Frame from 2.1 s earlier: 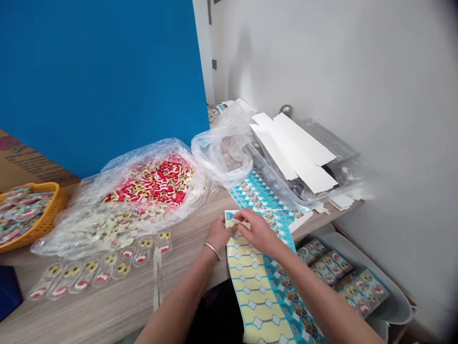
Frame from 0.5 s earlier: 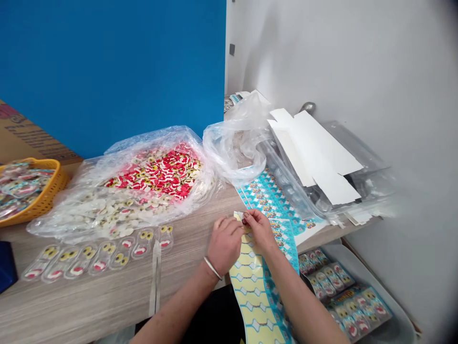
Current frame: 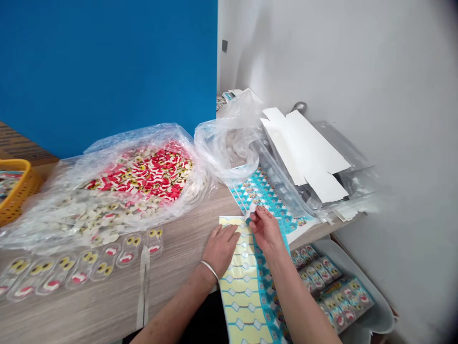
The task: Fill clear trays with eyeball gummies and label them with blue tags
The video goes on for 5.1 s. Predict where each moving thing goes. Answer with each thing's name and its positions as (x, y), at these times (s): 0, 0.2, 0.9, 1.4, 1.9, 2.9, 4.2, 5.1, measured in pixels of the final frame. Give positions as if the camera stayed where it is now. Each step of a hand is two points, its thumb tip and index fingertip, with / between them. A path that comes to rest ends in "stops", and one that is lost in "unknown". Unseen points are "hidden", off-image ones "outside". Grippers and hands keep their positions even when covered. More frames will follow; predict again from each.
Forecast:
blue and yellow label sheet: (254, 285) (252, 278) (274, 251) stops
blue label tag: (251, 212) (265, 203) (85, 252) (132, 255) (144, 248) (154, 246) (167, 272) (131, 321)
clear tray of eyeball gummies: (155, 242) (155, 242) (155, 242) (172, 270) (174, 267) (173, 265) (171, 280) (135, 322)
left hand: (233, 241)/(243, 235) (229, 230)/(238, 225) (78, 278)/(90, 278) (119, 277)/(126, 277) (134, 269)/(141, 271) (141, 266)/(151, 266) (167, 272)/(146, 295) (126, 322)/(130, 327)
right hand: (257, 206)/(259, 208) (279, 201)/(279, 203) (165, 260)/(158, 245) (169, 286)/(170, 260) (169, 286)/(174, 257) (173, 278)/(181, 252) (183, 268)/(177, 262) (157, 305)/(166, 308)

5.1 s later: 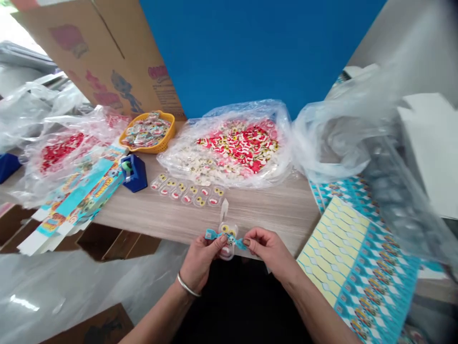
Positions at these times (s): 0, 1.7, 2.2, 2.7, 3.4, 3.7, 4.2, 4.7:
blue and yellow label sheet: (358, 272) (358, 272) (358, 272) (354, 256) (354, 280) (378, 278) (338, 250) (330, 260)
blue label tag: (228, 239) (275, 234) (217, 190) hidden hidden hidden hidden hidden
clear tray of eyeball gummies: (228, 241) (275, 232) (216, 193) hidden hidden hidden hidden hidden
left hand: (229, 237)/(225, 242) (277, 227)/(273, 223) (217, 185)/(212, 188) (165, 116)/(164, 124) (309, 262)/(321, 251) (274, 216)/(278, 211) (295, 250)/(287, 219) (324, 216)/(316, 206)
right hand: (245, 240)/(247, 246) (280, 232)/(274, 233) (278, 233)/(274, 228) (313, 235)/(315, 228) (412, 327)/(399, 310) (376, 307)/(364, 295) (305, 270)/(293, 276) (377, 273)/(382, 273)

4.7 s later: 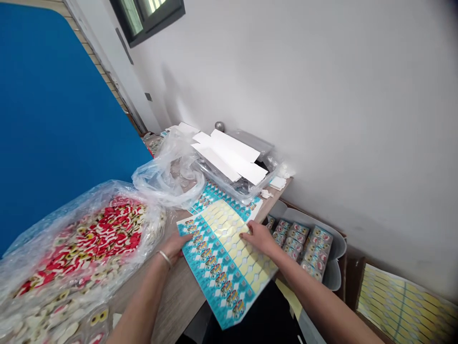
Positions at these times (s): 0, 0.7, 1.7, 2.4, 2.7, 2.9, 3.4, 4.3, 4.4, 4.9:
blue and yellow label sheet: (225, 258) (228, 271) (223, 237) (221, 242) (220, 236) (221, 234) (220, 230) (219, 230) (219, 232) (219, 235)
left hand: (199, 235)/(197, 230) (199, 292)/(197, 284) (204, 286)/(199, 287) (202, 286)/(194, 287) (206, 280)/(201, 281) (209, 284)/(204, 283) (206, 287)/(206, 287) (206, 277)/(208, 284) (206, 277)/(208, 283) (201, 301)/(203, 294)
right hand: (244, 236)/(247, 233) (246, 243)/(246, 239) (240, 227)/(240, 217) (206, 203)/(206, 201) (202, 216)/(202, 210) (212, 240)/(211, 231) (214, 285)/(209, 281) (208, 276)/(208, 284) (207, 273)/(208, 281) (208, 269)/(212, 274)

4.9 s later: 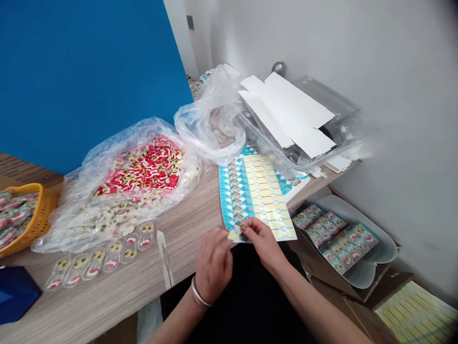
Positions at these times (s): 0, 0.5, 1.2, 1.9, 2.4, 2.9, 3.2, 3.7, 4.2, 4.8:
blue label tag: (243, 230) (280, 209) (70, 292) (172, 245) (190, 247) (192, 243) (182, 271) (173, 288) (166, 270) (185, 255)
clear tray of eyeball gummies: (146, 236) (146, 236) (134, 246) (173, 249) (186, 243) (191, 243) (184, 271) (175, 288) (166, 269) (190, 255)
left hand: (230, 248)/(233, 243) (246, 241)/(251, 237) (73, 314)/(80, 312) (157, 256)/(163, 268) (183, 247)/(183, 261) (186, 241)/(183, 253) (176, 280)/(173, 308) (171, 286)/(178, 288) (165, 271)/(173, 271) (184, 258)/(185, 253)
right hand: (242, 226)/(243, 230) (289, 212)/(290, 209) (138, 259)/(132, 242) (198, 231)/(196, 222) (197, 241)/(200, 241) (200, 238)/(194, 230) (193, 260)/(189, 255) (185, 272)/(184, 262) (176, 257)/(188, 258) (187, 252)/(195, 254)

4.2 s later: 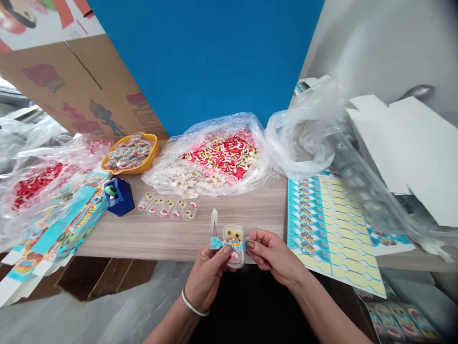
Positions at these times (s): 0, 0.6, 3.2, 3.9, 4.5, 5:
blue label tag: (230, 246) (246, 243) hidden hidden hidden hidden
clear tray of eyeball gummies: (233, 246) (254, 247) hidden hidden hidden hidden
clear plastic tray lids: hidden hidden (242, 240) (247, 242) (248, 239) (207, 221)
left hand: (232, 246)/(233, 250) (252, 246)/(246, 241) (236, 257)/(239, 258) (243, 260)/(245, 283) (189, 225)/(193, 228) (165, 207)/(163, 197)
right hand: (246, 242)/(248, 247) (249, 242)/(250, 247) (245, 238)/(247, 232) (246, 235)/(248, 234) (250, 232)/(248, 238) (201, 222)/(200, 213)

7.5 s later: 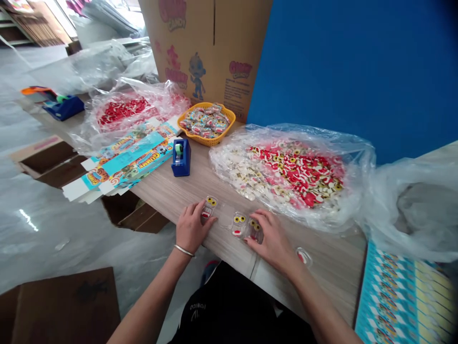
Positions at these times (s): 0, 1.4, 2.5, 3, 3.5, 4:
clear plastic tray lids: (256, 226) (239, 210) (255, 214) (239, 221) (234, 219) (235, 219)
left hand: (213, 217)/(206, 201) (200, 206)/(199, 202) (238, 241)/(235, 226) (220, 233)/(221, 217) (218, 233)/(222, 223) (210, 223)/(210, 210)
right hand: (249, 236)/(250, 217) (236, 217)/(233, 203) (250, 223)/(253, 205) (236, 232)/(236, 212) (227, 229)/(232, 215) (226, 232)/(234, 212)

